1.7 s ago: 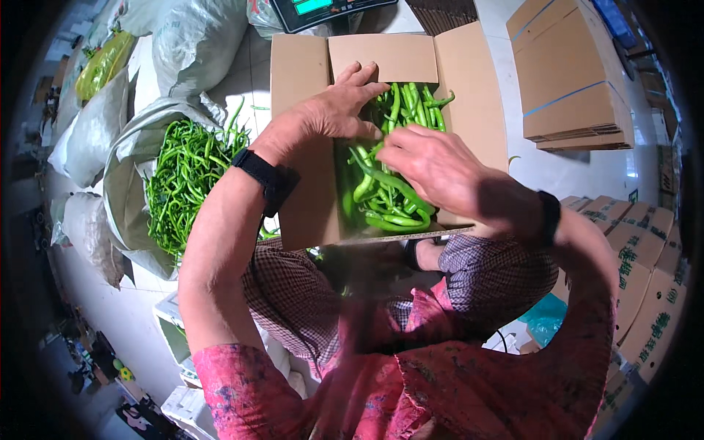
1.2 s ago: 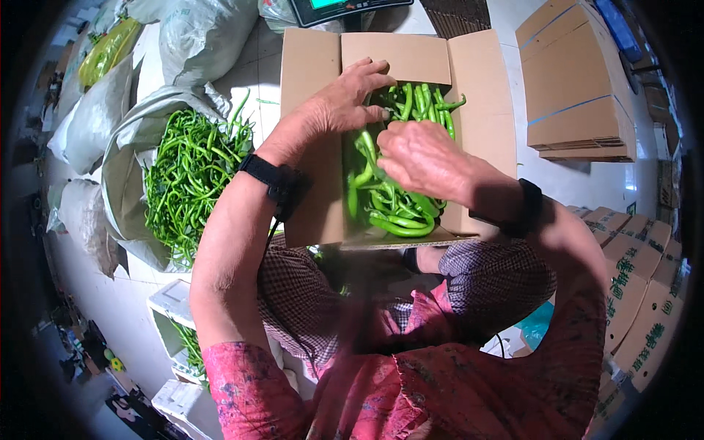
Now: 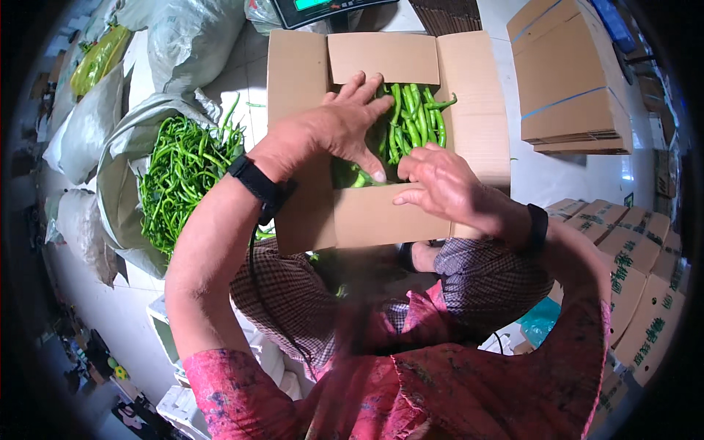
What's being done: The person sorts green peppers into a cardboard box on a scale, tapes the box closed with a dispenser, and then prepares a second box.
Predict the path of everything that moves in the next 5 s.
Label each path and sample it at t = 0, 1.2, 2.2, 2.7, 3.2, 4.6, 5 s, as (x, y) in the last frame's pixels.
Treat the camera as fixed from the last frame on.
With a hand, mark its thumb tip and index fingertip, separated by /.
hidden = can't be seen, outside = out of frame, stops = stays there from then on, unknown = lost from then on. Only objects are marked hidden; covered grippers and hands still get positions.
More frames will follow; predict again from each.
cardboard box of green peppers: (387, 143) (385, 142) (386, 139) (387, 138) (367, 143) (387, 152) (376, 144)
left hand: (372, 182)/(387, 97) (365, 195)/(400, 108) unknown
right hand: (404, 200)/(413, 180) (465, 121)/(467, 124) (434, 111)/(435, 109) (488, 82)/(489, 83) (407, 152)/(417, 123) (432, 138)/(425, 96) (495, 209)/(501, 204)

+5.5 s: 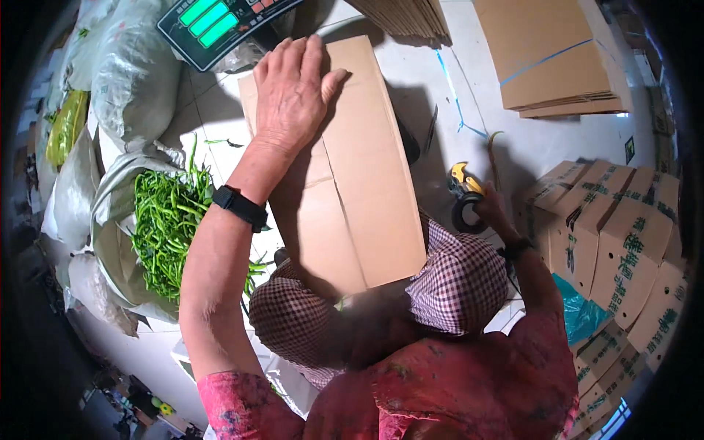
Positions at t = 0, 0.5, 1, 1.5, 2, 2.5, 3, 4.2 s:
cardboard box of green peppers: (336, 170) (337, 168) (341, 172) (341, 172) (341, 172) (345, 161) (330, 192) (335, 197)
yellow tape dispenser: (466, 196) (454, 119) (332, 163) (297, 183) (335, 175) (345, 172) (341, 175) (348, 174)
left hand: (340, 74)/(317, 36) (361, 156)/(357, 106) (244, 164)/(290, 154) (239, 174)/(252, 182) (248, 183)/(254, 194) (293, 170)/(290, 168) (315, 98)/(287, 50) (334, 89)/(309, 38)
right hand: (480, 200)/(483, 192) (469, 172)/(456, 87) (370, 191)/(353, 131) (358, 197)/(328, 157) (389, 190)/(367, 141) (386, 190)/(369, 142) (387, 189)/(354, 136) (401, 176)/(359, 131)

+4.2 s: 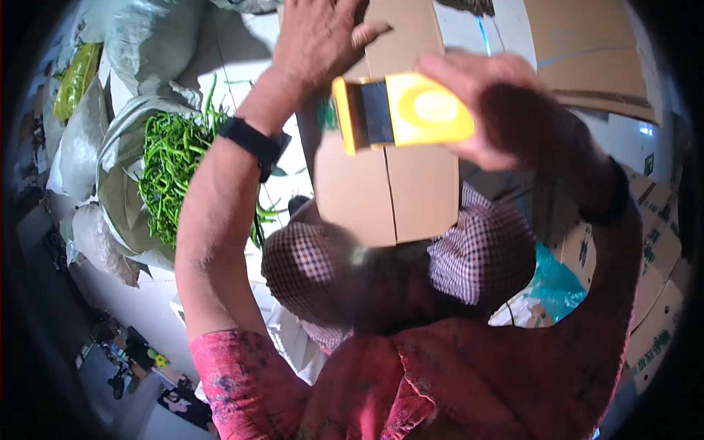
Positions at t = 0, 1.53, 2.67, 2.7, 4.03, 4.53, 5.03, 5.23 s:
cardboard box of green peppers: (380, 137) (367, 110) (343, 107) (343, 106) (309, 95) (309, 101) (302, 96) (310, 98)
yellow tape dispenser: (401, 112) (390, 108) (453, 122) (447, 121) (453, 127) (472, 143) (428, 105) (402, 106)
left hand: (390, 29)/outside (266, 73)/(293, 72) (265, 77)/(275, 78) (264, 79)/(279, 81) (241, 66)/(261, 69) (243, 69)/(258, 84) (228, 70)/(247, 79) (235, 65)/(254, 60)
right hand: (454, 125)/(424, 68) (431, 138)/(428, 82) (460, 143)/(463, 113) (455, 142)/(457, 111) (466, 150)/(484, 116) (473, 161)/(487, 138) (407, 122)/(405, 113) (411, 128)/(412, 119)

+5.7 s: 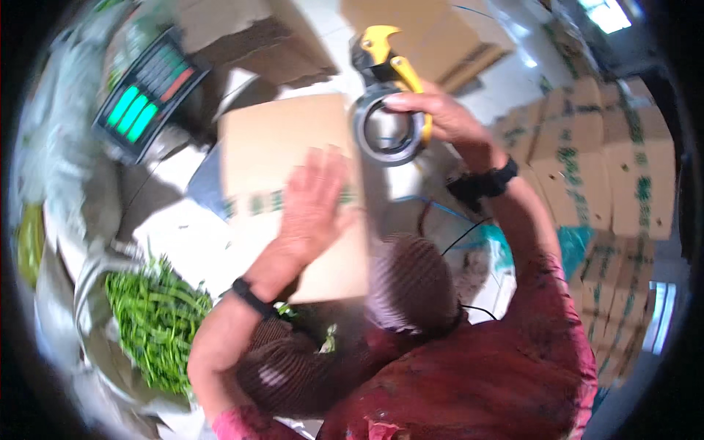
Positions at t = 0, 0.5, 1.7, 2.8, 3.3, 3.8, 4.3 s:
cardboard box of green peppers: (295, 198) (312, 202) (275, 205) (251, 226) (251, 226) (258, 224) (266, 218)
yellow tape dispenser: (391, 97) (303, 121) (364, 170) (241, 221) (233, 234) (239, 228) (242, 224)
left hand: (347, 211)/(341, 159) (245, 255)/(267, 249) (172, 244)/(154, 216) (165, 294)/(175, 300) (207, 263)/(218, 271) (240, 238)/(244, 243) (239, 242)/(240, 236)
right hand: (390, 99)/(379, 93) (295, 124)/(291, 119) (389, 209)/(368, 154) (275, 236)/(239, 199) (258, 241)/(233, 213) (260, 236)/(234, 209) (264, 235)/(238, 205)

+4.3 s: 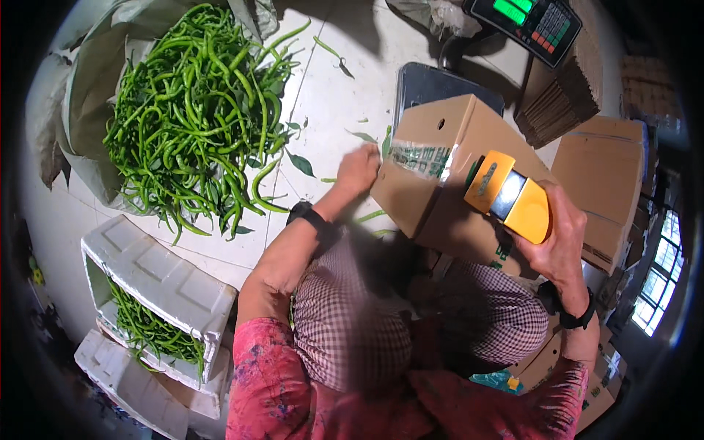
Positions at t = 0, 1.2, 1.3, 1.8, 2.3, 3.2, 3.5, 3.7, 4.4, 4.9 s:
cardboard box of green peppers: (456, 181) (548, 224) (549, 229) (554, 236) (560, 237) (523, 242) (518, 238) (512, 234) (504, 231) (491, 223)
yellow tape dispenser: (507, 196) (517, 202) (539, 221) (567, 250) (550, 243) (472, 265) (484, 261) (480, 264) (465, 273) (465, 273)
strapped bundle of flattened boxes: (600, 187) (600, 187) (600, 187) (600, 187) (600, 187) (600, 187) (600, 187) (600, 187) (600, 187) (600, 214)
left hand: (376, 147)/(374, 141) (475, 116)/(448, 71) (478, 118)/(453, 73) (470, 107)/(443, 62) (476, 108)/(446, 61) (460, 95)/(433, 59) (458, 90)/(428, 60) (443, 83)/(416, 63) (433, 80)/(411, 66) (409, 71)/(387, 66)
right hand: (511, 225)/(534, 193) (524, 233)/(544, 197) (542, 247)/(565, 209) (565, 267)/(582, 247) (540, 259)/(559, 242) (473, 276)/(485, 269) (454, 255)/(459, 247) (448, 241)/(450, 240) (538, 257)/(547, 253) (578, 247)/(588, 252)

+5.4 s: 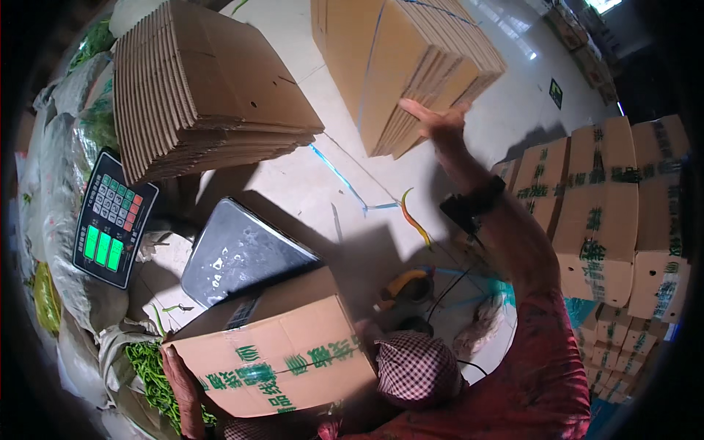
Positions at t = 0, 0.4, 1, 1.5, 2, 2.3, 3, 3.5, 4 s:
cardboard box of green peppers: (269, 350) (271, 353) (272, 352) (273, 348) (275, 349) (271, 353) (399, 274) (421, 186) (458, 182)
strapped bundle of flattened boxes: (405, 68) (369, 51) (360, 63) stops
curved red-yellow chili: (411, 219) (411, 219) (411, 219) (403, 207) hidden hidden hidden (367, 280) (367, 280)
left hand: (166, 351)/(171, 335) (171, 351)/(178, 337) (172, 350)/(173, 337) (164, 349)/(172, 333) (162, 343)/(172, 332) (162, 344)/(176, 334) (253, 256)/(278, 250) (337, 276)/(336, 264) (311, 288)/(311, 277)
right hand: (410, 110)/(422, 92) (337, 100)/(413, 77) (371, 130)/(396, 110) (400, 228)/(407, 216) (344, 281)/(334, 268) (330, 299)/(319, 287) (524, 234)/(497, 207) (328, 250)/(325, 198) (392, 204)/(393, 181)

